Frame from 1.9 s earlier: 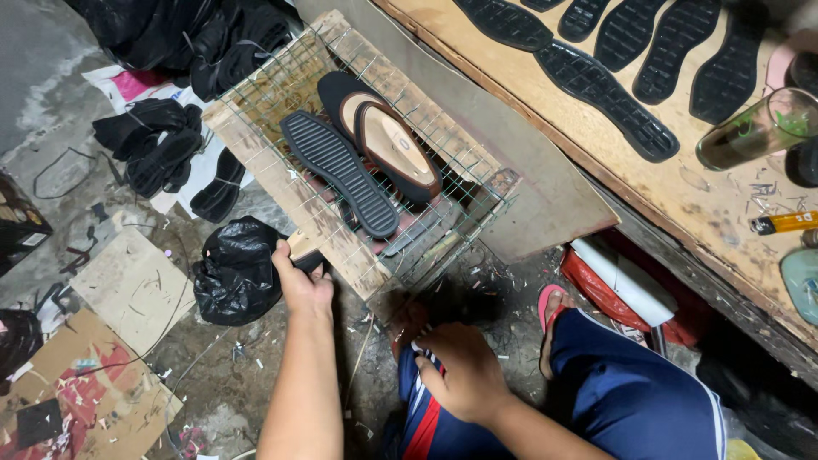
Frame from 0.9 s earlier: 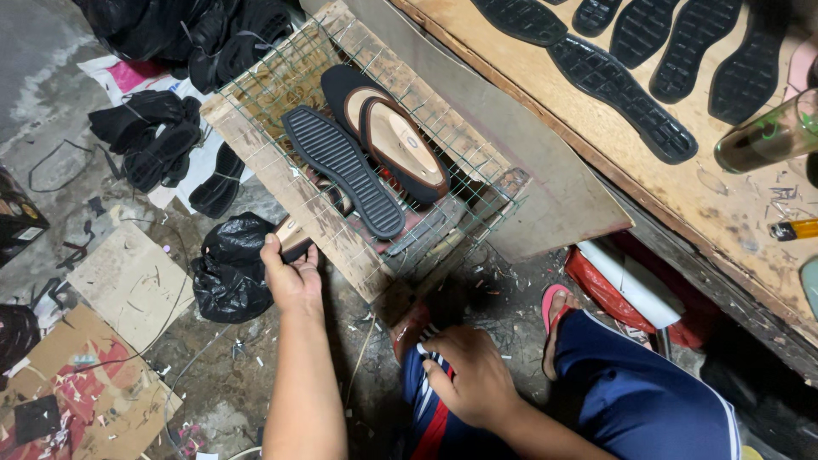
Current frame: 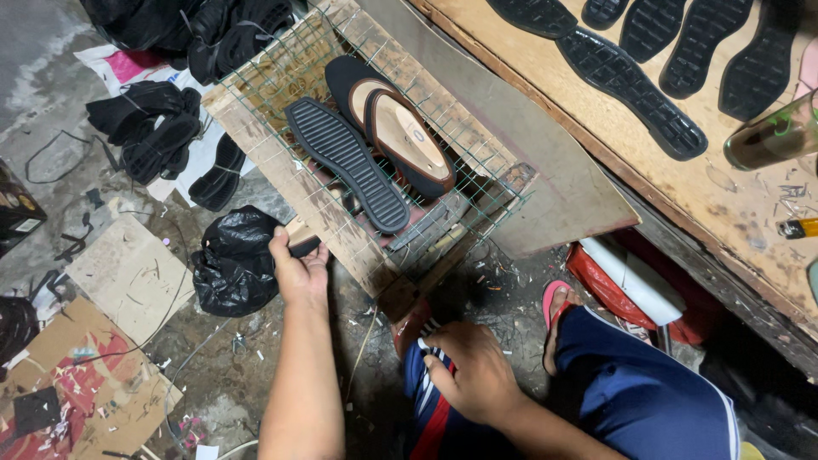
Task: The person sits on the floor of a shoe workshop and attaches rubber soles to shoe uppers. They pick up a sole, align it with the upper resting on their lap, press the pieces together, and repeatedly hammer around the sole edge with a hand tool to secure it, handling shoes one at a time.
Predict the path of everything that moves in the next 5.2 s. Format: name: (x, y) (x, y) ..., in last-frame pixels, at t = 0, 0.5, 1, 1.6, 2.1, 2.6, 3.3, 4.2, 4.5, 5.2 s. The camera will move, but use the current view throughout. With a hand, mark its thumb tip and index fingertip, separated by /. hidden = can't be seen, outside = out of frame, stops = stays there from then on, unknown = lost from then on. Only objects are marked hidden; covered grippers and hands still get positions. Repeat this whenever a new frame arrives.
black shoe upper with brown strap and pink underside: (300, 236) (200, 320) (377, 377) (464, 405) (451, 386) (452, 425) stops
black ribbed rubber sole: hidden hidden hidden outside outside outside outside (426, 341) (400, 316) (467, 298)
left hand: (274, 218)/(285, 212) (112, 388)/(142, 357) outside (395, 396)/(362, 359) (375, 370)/(377, 337) (352, 370)/(369, 337) (314, 336)/(318, 312) (313, 374)/(369, 336) (280, 342)/(343, 298) (386, 227)/(374, 208)
right hand: (433, 359)/(433, 341) (367, 357)/(369, 335) (385, 375)/(365, 353) (505, 443)/(449, 380) (722, 367)/(720, 350) outside outside (539, 391)/(528, 378) (512, 365)/(503, 354) (496, 261)/(484, 250)

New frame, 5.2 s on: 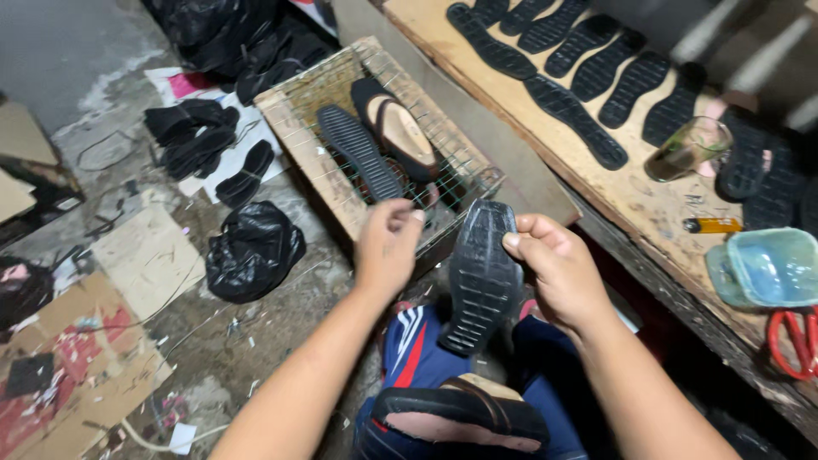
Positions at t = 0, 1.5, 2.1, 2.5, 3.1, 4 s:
black ribbed rubber sole: (359, 153) (263, 243) (270, 348) (271, 327) (321, 246) hidden
black ribbed rubber sole: (483, 277) (314, 106) (351, 157) (355, 159) (356, 168) (356, 168)
left hand: (422, 215)/(411, 203) (262, 242)/(257, 229) (261, 360)/(263, 349) (273, 309)/(288, 313) (337, 261)/(311, 242) (383, 208)/(371, 195)
right hand: (511, 239)/(501, 232) (371, 135)/(358, 107) (396, 212)/(382, 189) (406, 216)/(386, 190) (517, 316)/(524, 288) (542, 344)/(558, 332)

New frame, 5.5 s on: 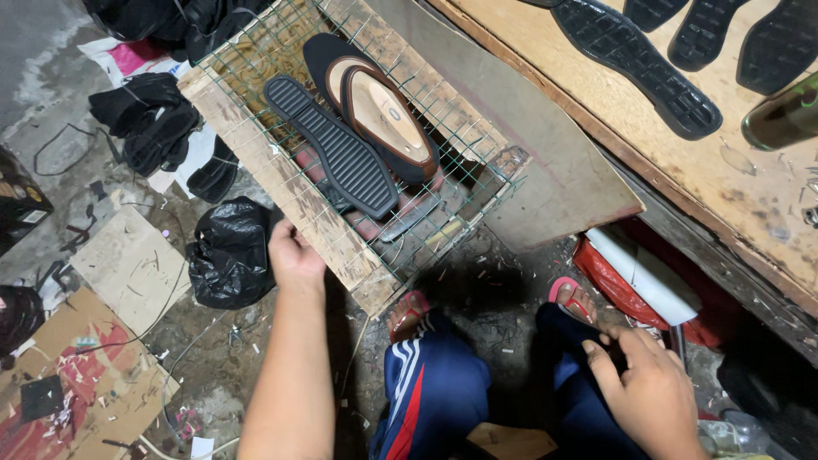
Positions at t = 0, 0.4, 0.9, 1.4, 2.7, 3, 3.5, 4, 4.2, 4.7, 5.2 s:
black shoe upper with brown strap and pink underside: (509, 445) (509, 445) (509, 445) (509, 445) hidden outside (427, 391) (404, 356) (401, 352) (407, 414) (412, 388)
left hand: (295, 210)/(307, 202) (321, 183)/(330, 178) (322, 178)/(330, 174) (324, 174)/(331, 172) outside outside/(390, 448) outside/(349, 385) outside/(312, 303) (384, 457)/(313, 313) outside/(381, 457) outside
right hand: (590, 349)/(609, 338) (590, 351)/(610, 337) (592, 352)/(606, 331) (590, 351)/(608, 334) outside outside outside outside/(541, 428) outside/(530, 429) outside/(497, 447) outside/(481, 433)

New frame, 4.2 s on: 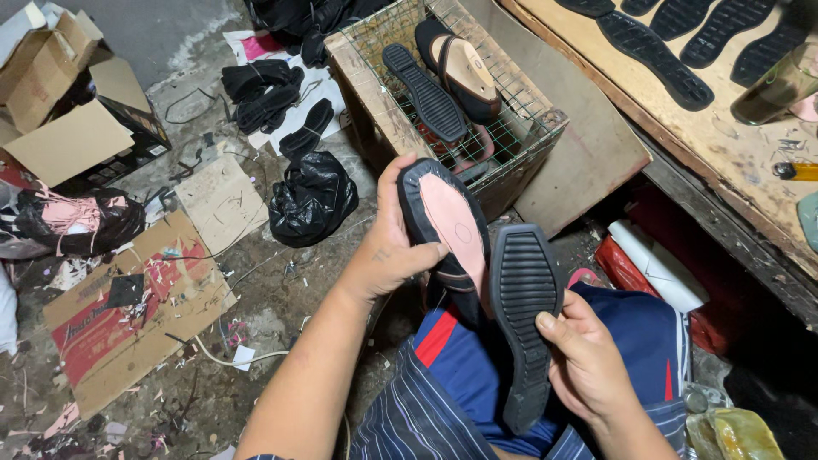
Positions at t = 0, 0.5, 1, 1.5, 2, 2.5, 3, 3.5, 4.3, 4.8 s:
black shoe upper with brown strap and pink underside: (447, 238) (453, 252) (457, 243) (458, 242) (454, 242) (441, 259) (423, 263) (432, 272) (517, 286) (524, 307)
black ribbed rubber sole: (525, 325) (500, 318) (486, 303) (486, 301) (482, 304) (469, 315) (454, 316) (437, 236) (518, 288) (529, 326)
left hand: (439, 251)/(409, 157) (453, 281)/(453, 199) (470, 285)/(474, 215) (471, 273)/(474, 214) (464, 268)/(469, 216) (447, 276)/(448, 229) (424, 267)/(427, 231) (362, 193)/(371, 196) (428, 271)/(431, 258) (462, 308)/(468, 275)
right hand: (546, 319)/(538, 295) (524, 322)/(511, 301) (513, 308)/(501, 288) (514, 303)/(501, 284) (509, 307)/(497, 285) (494, 319)/(482, 299) (478, 322)/(466, 301) (517, 276)/(499, 252) (606, 327)/(606, 301) (616, 371)/(615, 357)

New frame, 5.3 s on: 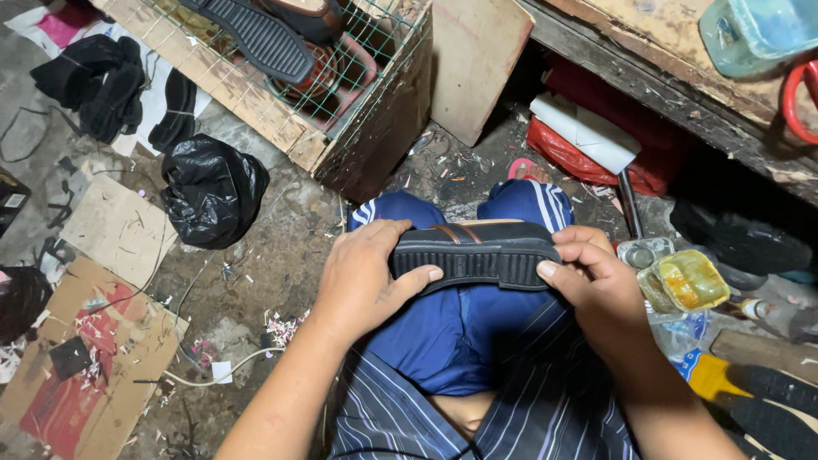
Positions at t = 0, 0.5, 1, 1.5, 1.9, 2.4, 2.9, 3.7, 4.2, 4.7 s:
black shoe upper with brown strap and pink underside: (463, 236) (504, 256) (469, 276) (420, 300) (415, 303) (416, 303) (428, 288) (407, 282) (409, 282) (412, 276)
black ribbed rubber sole: (463, 266) (510, 299) (481, 310) (443, 341) (438, 341) (439, 344) (437, 357) (412, 309) (413, 305) (416, 303)
left hand: (437, 274)/(407, 227) (491, 321)/(448, 285) (536, 176)/(545, 196) (433, 208)/(441, 215) (426, 211)/(438, 222) (426, 219)/(438, 229) (453, 352)/(439, 254) (390, 310)/(380, 262) (383, 307)/(378, 268) (378, 301)/(365, 267)
right hand: (546, 273)/(548, 265) (587, 270)/(581, 254) (552, 286)/(549, 237) (471, 315)/(467, 270) (470, 312)/(471, 265) (467, 317)/(469, 282) (466, 331)/(482, 276) (398, 309)/(396, 278) (394, 307)/(397, 280) (391, 308)/(397, 255)

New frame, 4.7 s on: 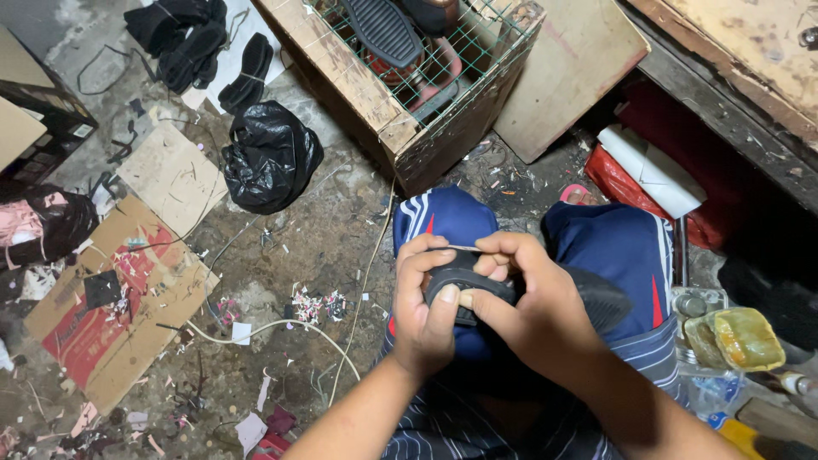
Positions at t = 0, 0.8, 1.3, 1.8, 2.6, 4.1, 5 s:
black shoe upper with brown strap and pink underside: (492, 275) (528, 264) (528, 265) (516, 268) (537, 250) (553, 258) (575, 267)
black ribbed rubber sole: (492, 302) (520, 300) (520, 300) (511, 299) (531, 280) (559, 294) (577, 301)
left hand: (454, 293)/(446, 257) (466, 291)/(455, 248) (468, 290)/(457, 251) (475, 298)/(461, 253) (483, 265)/(467, 231) (547, 283)/(534, 254) (568, 301)/(576, 247)
right hand: (468, 301)/(481, 252) (534, 310)/(547, 278) (535, 298)/(555, 283) (509, 303)/(516, 281) (567, 289)/(584, 237) (585, 290)/(603, 261) (603, 290)/(616, 276)

